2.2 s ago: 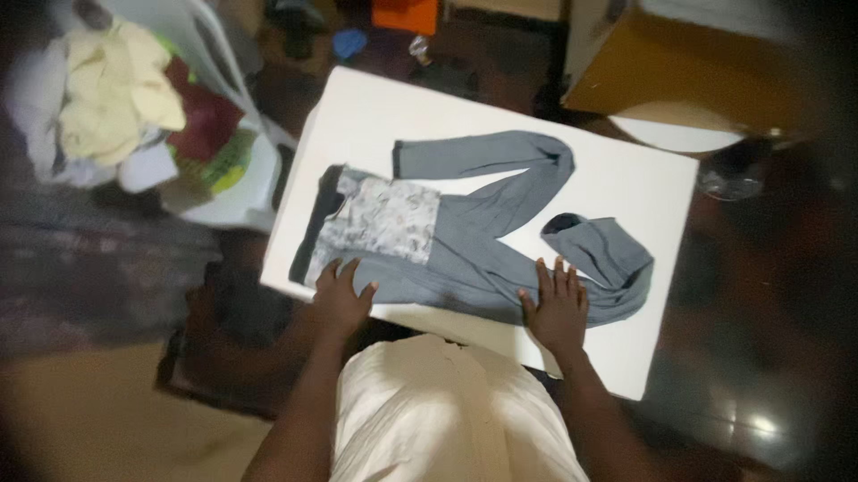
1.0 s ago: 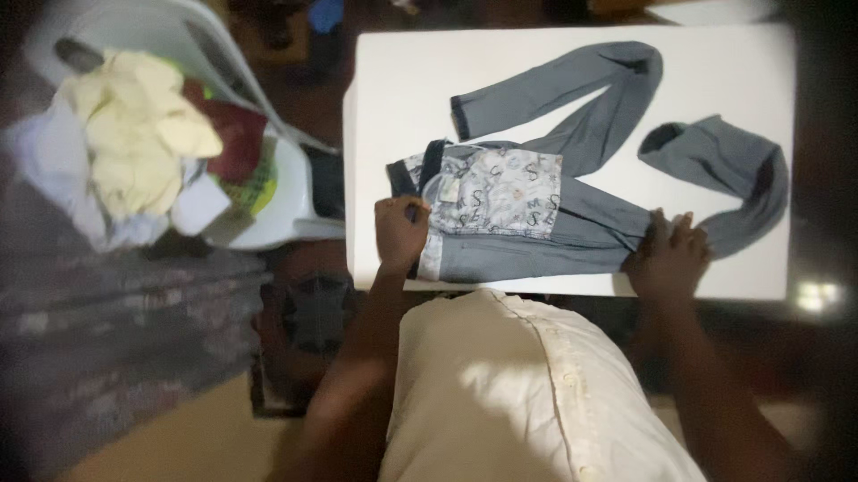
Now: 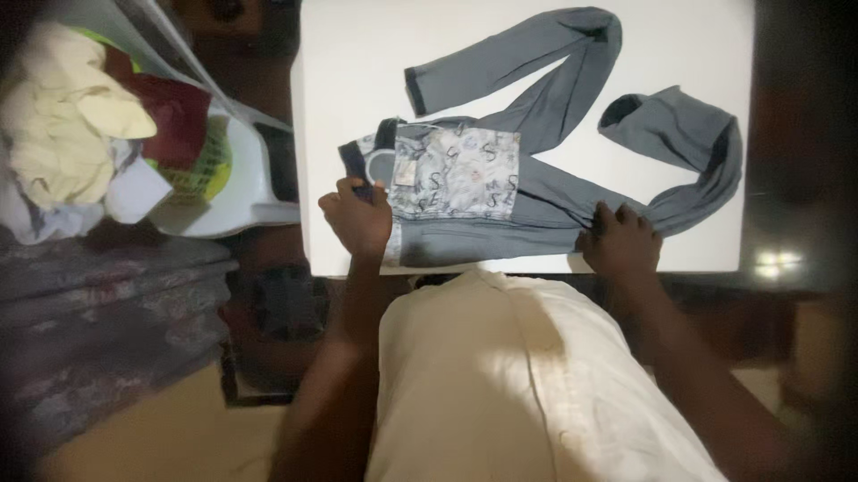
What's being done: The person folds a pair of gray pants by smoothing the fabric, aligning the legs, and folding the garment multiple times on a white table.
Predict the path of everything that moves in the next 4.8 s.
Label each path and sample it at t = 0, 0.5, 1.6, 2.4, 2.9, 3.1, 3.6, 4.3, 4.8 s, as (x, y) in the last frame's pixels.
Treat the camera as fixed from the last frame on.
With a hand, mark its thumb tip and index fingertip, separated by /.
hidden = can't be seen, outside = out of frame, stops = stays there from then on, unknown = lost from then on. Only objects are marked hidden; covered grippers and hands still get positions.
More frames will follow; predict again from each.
gray pants: (531, 171) (546, 136) (560, 159) (536, 129) (546, 129) (549, 122) (553, 130) (545, 140) (559, 135)
left hand: (380, 189)/(357, 187) (404, 177)/(392, 188) (442, 50)/(420, 39) (393, 209)/(373, 208) (426, 207)/(411, 195) (427, 222)/(414, 202) (437, 218)/(394, 190) (405, 220)/(389, 199) (354, 189)/(435, 213)
right hand: (582, 231)/(600, 194) (517, 167)/(531, 167) (644, 72)/(631, 96) (533, 226)/(530, 219) (532, 220)/(532, 227) (540, 239)/(539, 243) (529, 244)/(534, 240) (575, 168)/(570, 178) (546, 205)/(537, 202)

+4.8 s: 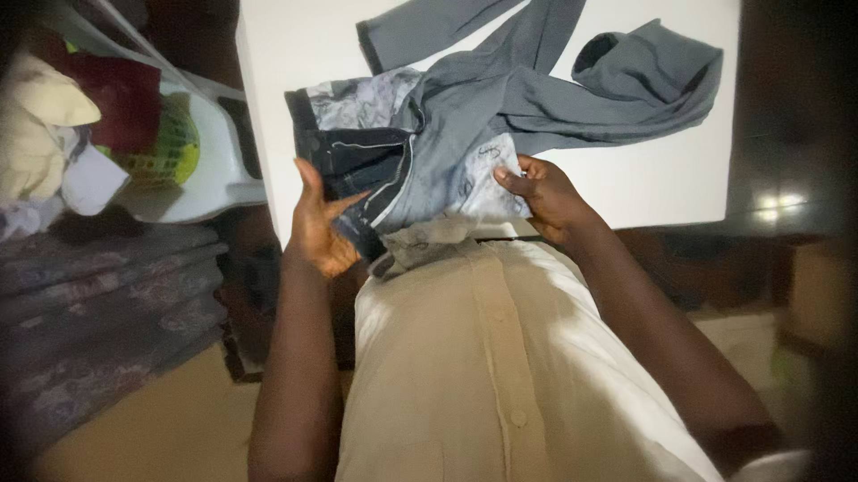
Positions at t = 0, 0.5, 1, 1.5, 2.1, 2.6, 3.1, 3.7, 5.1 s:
gray pants: (503, 94) (492, 99) (484, 87) (482, 89) (493, 87) (469, 92) (476, 91) (476, 81) (484, 117)
left hand: (294, 171)/(385, 189) (372, 117)/(348, 110) (377, 150)/(340, 137) (394, 203)/(353, 178) (338, 167)/(314, 143) (328, 174)/(331, 166) (336, 169)/(343, 165) (328, 152)/(326, 141) (412, 211)/(358, 161)
right hand: (495, 170)/(488, 168) (514, 163)/(506, 155) (506, 212)/(501, 182) (490, 210)/(495, 175) (515, 151)/(518, 146) (525, 154)/(515, 143) (513, 173)/(512, 168) (525, 102)/(521, 130) (469, 214)/(469, 145)

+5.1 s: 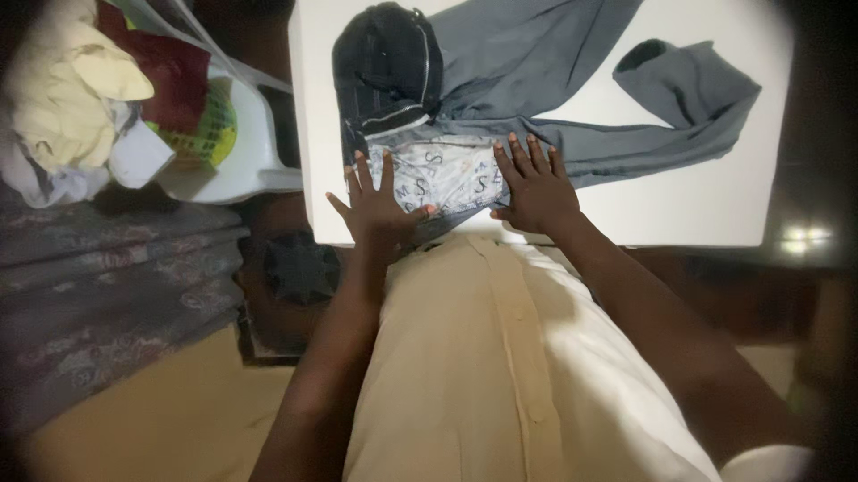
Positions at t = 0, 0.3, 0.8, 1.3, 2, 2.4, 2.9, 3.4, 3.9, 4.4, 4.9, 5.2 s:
left hand: (435, 208)/(386, 154) (444, 214)/(383, 147) (442, 213)/(375, 153) (421, 216)/(368, 164) (352, 183)/(349, 189) (356, 178)/(355, 185) (408, 210)/(384, 177) (418, 224)/(405, 183) (401, 197)/(399, 171) (463, 212)/(442, 139) stops
right hand: (491, 216)/(498, 147) (497, 200)/(494, 153) (474, 202)/(474, 136) (486, 217)/(495, 131) (484, 209)/(501, 122) (482, 210)/(502, 123) (484, 211)/(499, 127) (481, 214)/(498, 121) (482, 217)/(500, 122) (480, 217)/(501, 125) (501, 207)/(516, 140) (622, 167)/(655, 141)

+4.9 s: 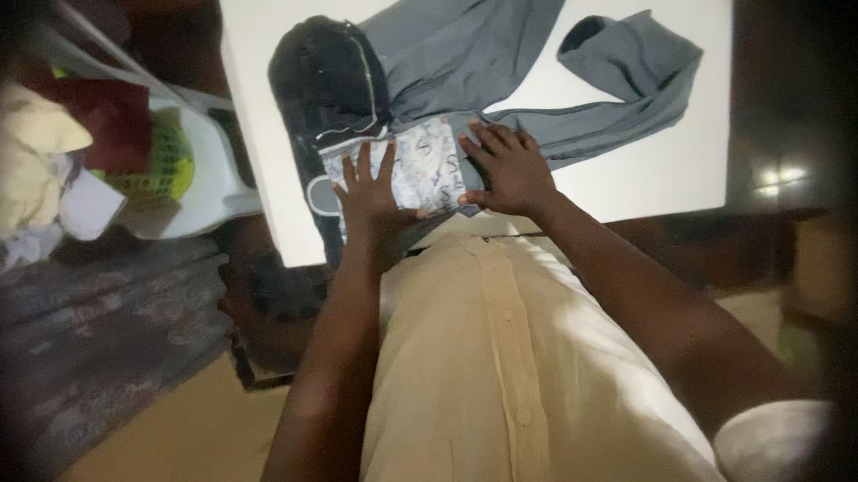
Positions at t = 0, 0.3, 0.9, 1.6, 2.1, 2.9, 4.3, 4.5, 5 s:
gray pants: (463, 114) (464, 125) (468, 129) (453, 146) (461, 110) (423, 146) (433, 150) (437, 143) (429, 149)
left hand: (426, 222)/(390, 143) (422, 216)/(389, 140) (477, 186)/(464, 150) (417, 212)/(426, 253) (245, 172)/(268, 150) (435, 163)/(423, 159) (393, 200)/(391, 173) (424, 200)/(400, 153) (419, 215)/(391, 157)
right hand: (457, 205)/(461, 135) (571, 147)/(600, 116) (663, 107)/(701, 92) (725, 148)/(712, 159) (808, 109)/(805, 120) (708, 141)/(727, 126) (616, 148)/(627, 134) (599, 154)/(619, 136) (601, 171)/(619, 159)

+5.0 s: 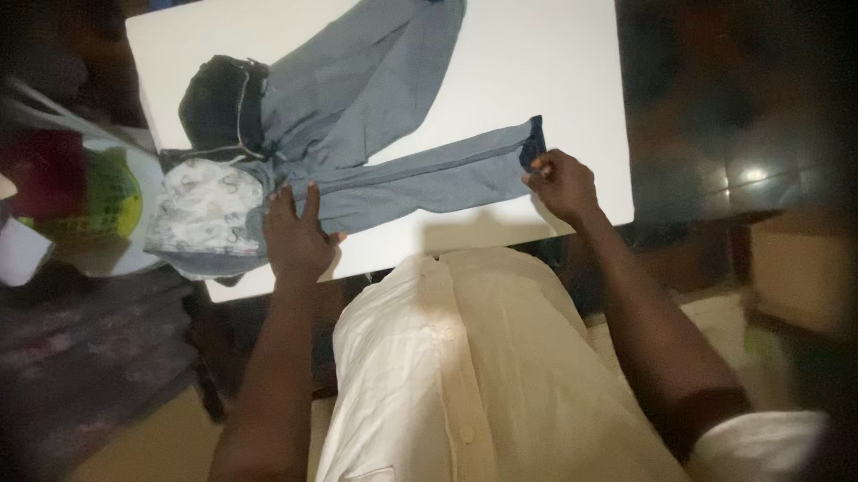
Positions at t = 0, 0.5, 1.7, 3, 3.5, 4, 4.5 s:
gray pants: (349, 171) (352, 168) (368, 163) (335, 129) (354, 134) (361, 135) (338, 169)
left hand: (348, 237)/(310, 183) (347, 229)/(313, 179) (322, 196)/(288, 183) (115, 153)/(151, 143) (236, 177)/(231, 170) (256, 154)/(255, 150) (223, 173)/(226, 169)
right hand: (524, 180)/(542, 167) (535, 145)/(545, 135) (673, 121)/(683, 126) (665, 111)/(667, 88) (585, 132)/(608, 104) (581, 139)/(605, 130) (592, 168)/(615, 146)

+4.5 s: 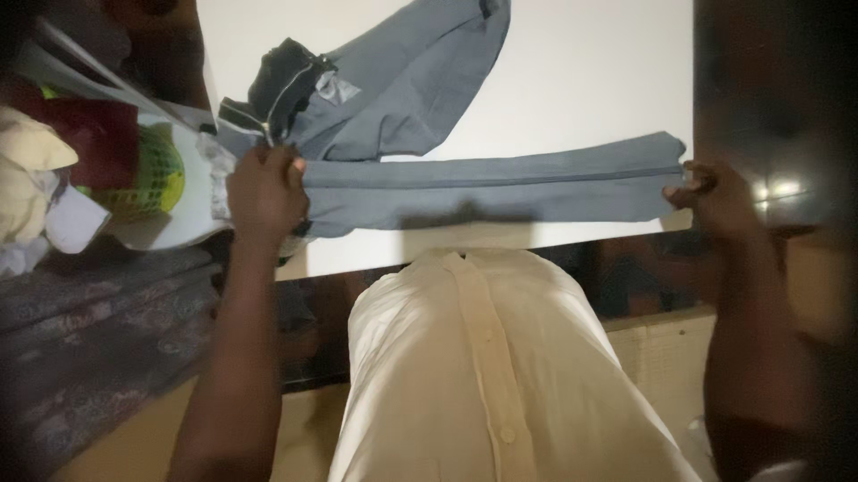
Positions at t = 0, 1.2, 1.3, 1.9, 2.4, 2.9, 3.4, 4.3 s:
gray pants: (395, 167) (411, 150) (414, 150) (409, 155) (398, 163) (398, 163) (387, 166) (373, 158)
left hand: (294, 163)/(296, 159) (444, 210)/(417, 154) (440, 213)/(418, 155) (437, 218)/(411, 156) (432, 215)/(406, 159) (313, 209)/(264, 198) (294, 150)/(290, 145) (225, 108)/(228, 119)
right hand: (661, 190)/(686, 169) (672, 128)/(679, 130) (661, 132)/(673, 136) (678, 145)/(678, 137) (580, 207)/(611, 157) (589, 197)/(625, 150) (652, 166)/(685, 159) (662, 185)/(666, 201)

